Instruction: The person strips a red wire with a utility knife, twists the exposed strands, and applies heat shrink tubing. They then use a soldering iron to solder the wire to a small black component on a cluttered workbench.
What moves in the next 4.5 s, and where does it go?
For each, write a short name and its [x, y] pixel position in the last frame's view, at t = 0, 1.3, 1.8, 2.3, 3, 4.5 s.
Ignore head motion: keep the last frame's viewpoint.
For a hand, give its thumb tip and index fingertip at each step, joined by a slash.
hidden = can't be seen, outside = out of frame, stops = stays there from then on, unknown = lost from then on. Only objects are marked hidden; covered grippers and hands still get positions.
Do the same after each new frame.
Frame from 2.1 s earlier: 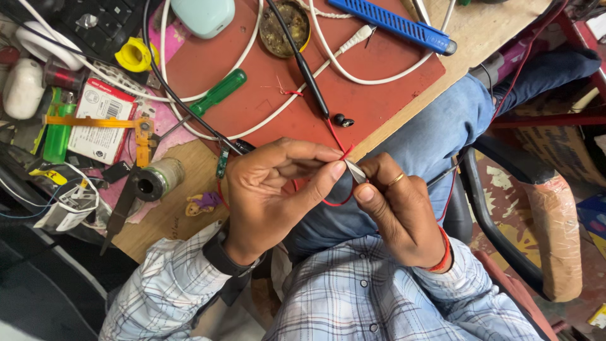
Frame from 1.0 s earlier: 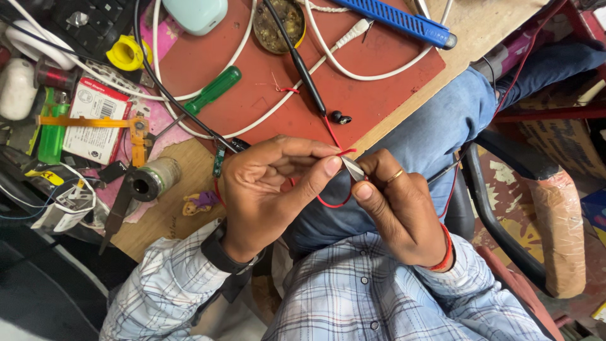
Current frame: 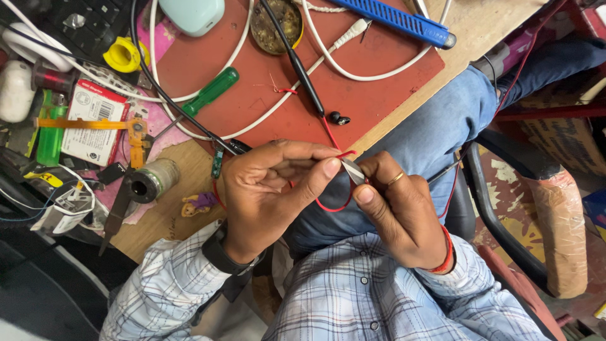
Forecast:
left hand: [329, 167]/[331, 150] [331, 170]/[333, 152] [330, 172]/[332, 152] [330, 169]/[332, 151] [335, 167]/[337, 148] [344, 167]/[339, 152]
right hand: [361, 188]/[356, 183] [361, 190]/[357, 183] [361, 189]/[357, 182] [363, 190]/[360, 185] [364, 188]/[363, 188] [414, 108]/[433, 98]

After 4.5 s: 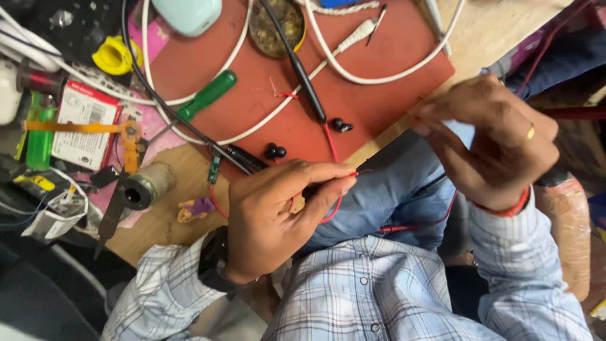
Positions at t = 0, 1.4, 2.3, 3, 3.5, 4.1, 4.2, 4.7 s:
red earphone wire: [348, 174] [360, 188] [356, 191] [361, 194] [359, 189] stops
left hand: [346, 181]/[341, 166] [357, 188]/[350, 173] [350, 192]/[345, 179] [349, 199]/[363, 182] [342, 201]/[351, 188] [352, 190]/[343, 177] [351, 188]/[342, 177] [354, 194]/[343, 178]
right hand: [422, 119]/[443, 111] [373, 189]/[372, 182] [363, 201]/[428, 168] [368, 193]/[410, 161] [404, 144]/[455, 145] [373, 181]/[377, 174] stops

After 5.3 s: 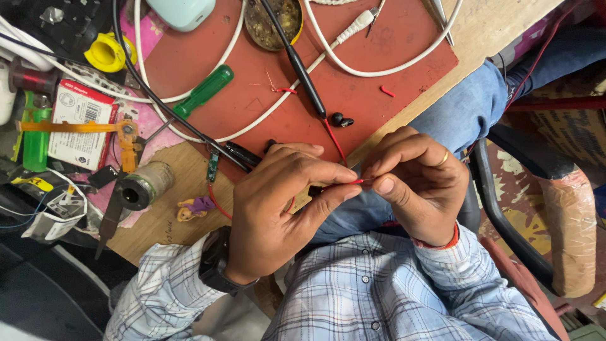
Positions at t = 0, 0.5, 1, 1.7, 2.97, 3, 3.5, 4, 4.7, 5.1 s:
red earphone wire: [359, 181] [367, 189] [366, 193] [366, 193] [366, 184] [365, 184] [370, 184] [375, 182] [367, 179] [370, 192]
left hand: [354, 190]/[343, 173] [362, 198]/[361, 179] [359, 199]/[358, 184] [360, 199]/[359, 185] [360, 189]/[356, 178] [360, 189]/[356, 177] [364, 192]/[358, 179] [366, 195]/[361, 179] [368, 196]/[370, 176] [367, 193]/[363, 181]
right hand: [378, 181]/[382, 168] [376, 190]/[382, 183] [374, 190]/[380, 180] [377, 195]/[384, 185] [379, 184]/[416, 149] [379, 184]/[417, 149] [374, 171]/[424, 170] [384, 165]/[441, 158] [377, 175]/[430, 158] [372, 186]/[414, 163]

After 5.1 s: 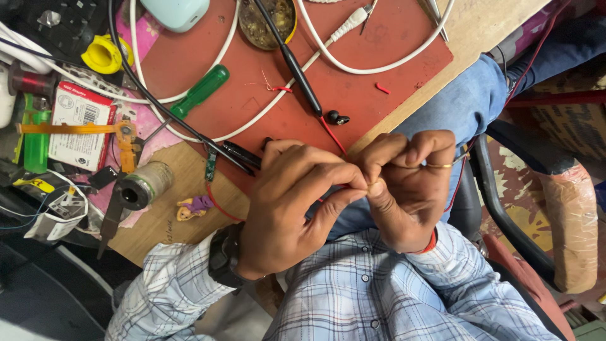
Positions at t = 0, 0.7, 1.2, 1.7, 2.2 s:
red earphone wire: [365, 189] [362, 186] [356, 175] [358, 184] [362, 185]
left hand: [362, 190]/[357, 178] [354, 188]/[347, 177] [344, 175]/[341, 166] [346, 187]/[347, 174] [351, 189]/[352, 177]
right hand: [367, 183]/[409, 160] [369, 189]/[404, 159] [377, 188]/[414, 157] [376, 171]/[404, 165] [379, 178]/[438, 158]

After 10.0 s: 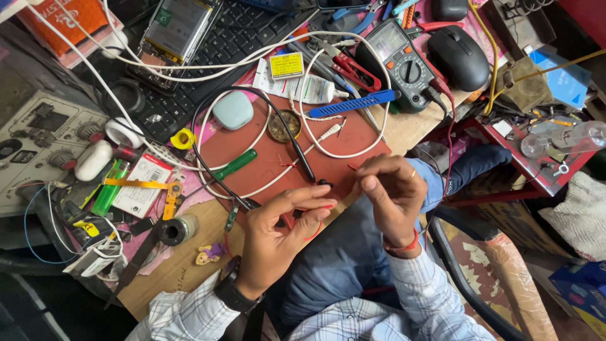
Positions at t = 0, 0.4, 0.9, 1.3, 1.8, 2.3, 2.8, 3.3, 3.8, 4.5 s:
left hand: [321, 212]/[323, 190] [316, 209]/[316, 196] [316, 210]/[314, 200] [317, 213]/[315, 204] [322, 214]/[322, 203] stops
right hand: [366, 179]/[367, 173] [365, 191]/[362, 194] [361, 188]/[357, 175] [409, 173]/[410, 169] [395, 188]/[400, 181] [350, 177]/[343, 172] [344, 178]/[338, 176] [342, 187]/[339, 183] [339, 181]/[336, 182] [338, 182]/[337, 184]

